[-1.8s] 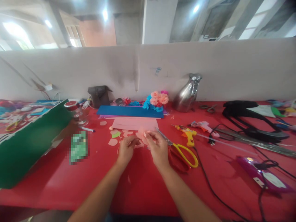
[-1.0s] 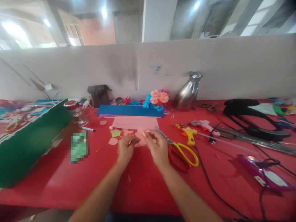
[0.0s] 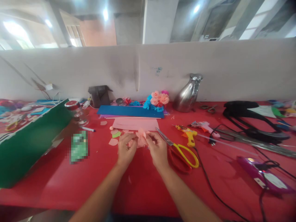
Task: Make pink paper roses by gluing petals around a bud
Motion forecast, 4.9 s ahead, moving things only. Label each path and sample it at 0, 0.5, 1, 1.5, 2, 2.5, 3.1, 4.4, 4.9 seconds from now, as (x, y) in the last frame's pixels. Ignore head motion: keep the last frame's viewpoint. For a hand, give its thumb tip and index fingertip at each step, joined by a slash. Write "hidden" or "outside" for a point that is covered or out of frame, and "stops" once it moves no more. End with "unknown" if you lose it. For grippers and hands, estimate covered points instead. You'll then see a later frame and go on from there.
pink paper rose: (142, 138) (142, 138) (141, 137) (141, 137) (141, 137) (135, 135) (138, 137) stops

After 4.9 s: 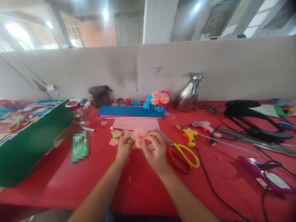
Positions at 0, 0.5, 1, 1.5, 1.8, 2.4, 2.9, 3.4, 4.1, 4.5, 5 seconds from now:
left hand: (138, 140)/(140, 138) (138, 140)/(140, 138) (138, 141)/(139, 141) (138, 141)/(138, 144) (138, 141)/(138, 143) (138, 140)/(139, 140) (137, 140)/(139, 139) (138, 140)/(139, 138) (138, 141)/(138, 142) (138, 140)/(138, 140) (137, 140)/(140, 137)

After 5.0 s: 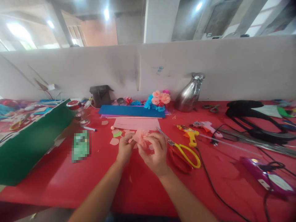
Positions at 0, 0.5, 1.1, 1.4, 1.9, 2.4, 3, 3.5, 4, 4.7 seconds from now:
left hand: (138, 140)/(141, 137) (139, 140)/(140, 138) (141, 142)/(141, 141) (141, 142)/(142, 141) (144, 144)/(144, 141) (143, 140)/(143, 142) (139, 141)/(142, 139) (135, 140)/(138, 138) (137, 138)/(139, 139) (136, 141)/(139, 140)
right hand: (142, 143)/(144, 139) (149, 143)/(146, 140) (149, 134)/(146, 135) (150, 134)/(147, 134) (150, 134)/(147, 134) (149, 134)/(147, 134) (151, 134)/(148, 132) (149, 134)/(146, 133) (148, 134)/(146, 134) unknown

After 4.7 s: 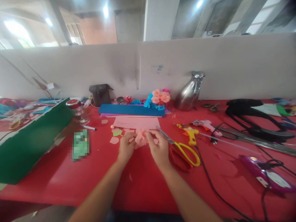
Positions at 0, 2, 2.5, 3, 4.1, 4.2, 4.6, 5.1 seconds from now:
pink paper rose: (141, 137) (161, 123) (178, 73) hidden hidden hidden hidden hidden
left hand: (136, 140)/(139, 139) (142, 140)/(143, 133) unknown

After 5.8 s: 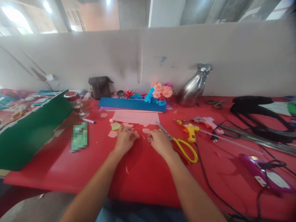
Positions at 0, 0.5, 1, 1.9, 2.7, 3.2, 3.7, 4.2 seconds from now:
pink paper petal piece: (135, 134) (141, 130) (145, 128) stops
left hand: (136, 136)/(137, 137) (142, 129)/(142, 132) (144, 129)/(144, 130) (144, 130)/(145, 131) (141, 128)/(143, 131) (141, 128)/(143, 131) (141, 130)/(140, 130) (138, 130)/(137, 130)
right hand: (150, 137)/(148, 138) (145, 128)/(143, 131) (149, 127)/(147, 129) (146, 130)/(145, 130) (146, 129)/(146, 129) (145, 129)/(144, 130) (148, 124)/(148, 130) (149, 125)/(148, 128)

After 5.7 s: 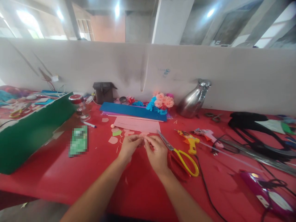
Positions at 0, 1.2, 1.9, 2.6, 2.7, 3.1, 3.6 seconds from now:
pink paper petal piece: (143, 136) (144, 137) (144, 139) (138, 135) (137, 135) (138, 136) (139, 137)
scissors with yellow and red handles: (176, 153) (176, 153) (175, 153) (161, 164) (163, 162) (158, 164) (157, 163)
left hand: (145, 139)/(146, 140) (144, 136)/(145, 142) (145, 139)/(143, 143) (138, 134)/(136, 137) (138, 133)/(135, 137) (140, 135)/(137, 138) (141, 137)/(139, 139)
right hand: (147, 140)/(143, 136) (146, 137)/(145, 137) (182, 166)/(178, 154) (166, 180)/(162, 165) (167, 178)/(161, 163) (163, 176)/(157, 162) (156, 174)/(155, 160)

